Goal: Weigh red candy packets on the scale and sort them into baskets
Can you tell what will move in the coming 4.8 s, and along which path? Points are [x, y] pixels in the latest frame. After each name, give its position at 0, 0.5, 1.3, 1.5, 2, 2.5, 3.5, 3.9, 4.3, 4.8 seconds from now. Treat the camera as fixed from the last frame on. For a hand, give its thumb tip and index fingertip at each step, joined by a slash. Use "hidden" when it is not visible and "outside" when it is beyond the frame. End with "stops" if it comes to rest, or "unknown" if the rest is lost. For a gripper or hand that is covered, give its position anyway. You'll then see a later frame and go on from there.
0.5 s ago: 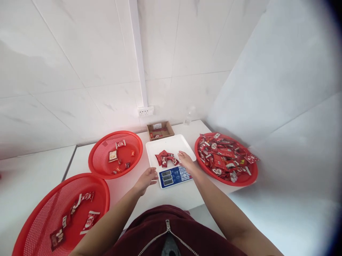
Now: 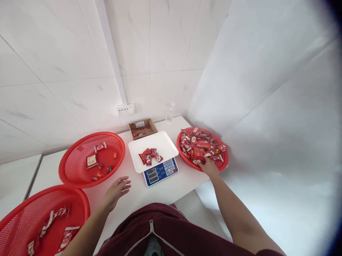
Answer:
red and yellow candy packet: hidden [207, 158] [161, 152] stops
left hand: [129, 180]/[128, 178] [135, 179]/[134, 178] [130, 184]/[130, 182] [127, 186]/[127, 185] [131, 187]/[131, 185] [134, 189]/[133, 186] [131, 187]/[130, 186] [135, 186]/[134, 184] [137, 185]/[136, 183] [138, 184]/[137, 183]
right hand: [198, 161]/[204, 158] [204, 159]/[203, 161] [162, 153]/[161, 154] [164, 161]/[162, 159] [181, 164]/[179, 163] [164, 161]/[162, 155] [153, 145]/[151, 142] [189, 150]/[190, 147] [206, 158]/[206, 159] [197, 153]/[195, 148]

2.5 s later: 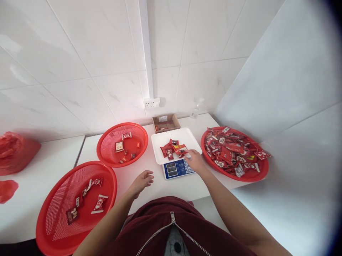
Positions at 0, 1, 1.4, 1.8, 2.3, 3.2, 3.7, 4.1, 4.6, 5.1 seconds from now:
slim red candy packet: hidden hidden hidden hidden hidden hidden [215, 148] [185, 146] [184, 146] [204, 158]
left hand: [154, 176]/[153, 174] [152, 174]/[151, 173] [155, 173]/[154, 173] [158, 173]/[156, 172] [159, 173]/[157, 172] [159, 173]/[158, 172] [155, 177]/[154, 174] [153, 181]/[153, 177] [152, 183]/[152, 179] [150, 180]/[151, 177]
right hand: [185, 156]/[183, 151] [175, 140]/[173, 136] [215, 150]/[216, 147] [236, 162]/[236, 164] [224, 155]/[222, 149] [224, 161]/[223, 159] [217, 147]/[217, 147] [182, 146]/[183, 145] [185, 147]/[184, 144] [204, 159]/[203, 158]

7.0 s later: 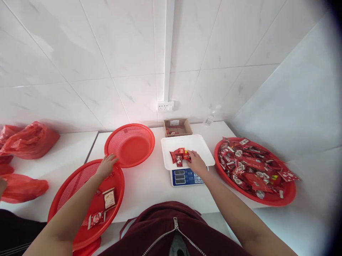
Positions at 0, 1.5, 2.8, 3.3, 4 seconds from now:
handful of red candy packets: [178, 156] [135, 156] stops
handful of small red candies: hidden hidden hidden [232, 161] [255, 164]
left hand: [111, 165]/[119, 159] [138, 176]/[141, 168] [125, 166]/[120, 154] [152, 173]/[154, 164] [154, 174]/[157, 168]
right hand: [189, 161]/[187, 151] [171, 144]/[172, 143] [222, 161]/[230, 156] [232, 160]/[236, 159] [250, 164]/[250, 161]

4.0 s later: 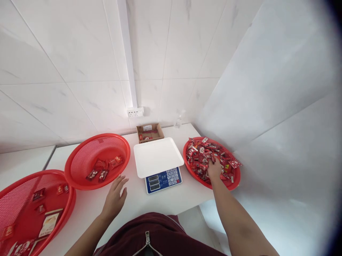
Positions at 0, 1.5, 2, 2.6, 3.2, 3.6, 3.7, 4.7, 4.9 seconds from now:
handful of small red candies: [213, 159] [153, 160] [153, 160] [156, 162] [151, 166] stops
small red candy packet: hidden hidden hidden hidden hidden [158, 158] [149, 155] [180, 188] [182, 201]
left hand: [125, 187]/[128, 180] [126, 193]/[132, 186] [120, 161]/[123, 155] [153, 175]/[153, 165] [138, 177]/[139, 171] [125, 192]/[127, 185] [124, 194]/[125, 187] [127, 203]/[130, 194] [130, 205]/[132, 197]
right hand: [210, 159]/[210, 157] [167, 145]/[165, 146] [176, 150]/[174, 150] unknown

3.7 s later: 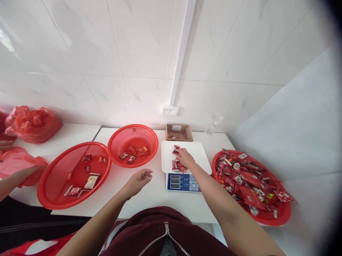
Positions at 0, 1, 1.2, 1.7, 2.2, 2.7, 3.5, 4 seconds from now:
small red candy packet: [176, 152] [205, 195] [205, 208] [178, 202] hidden hidden hidden hidden
left hand: [152, 179]/[153, 173] [153, 187]/[154, 181] [153, 190]/[156, 184] [166, 198]/[168, 195] [142, 178]/[143, 172] [129, 167]/[128, 162] [130, 162]/[127, 156] [131, 164]/[129, 160]
right hand: [178, 155]/[175, 151] [202, 185]/[202, 189] [199, 195]/[199, 194] [176, 204]/[175, 194] [232, 183]/[245, 179] [217, 190]/[223, 185] stops

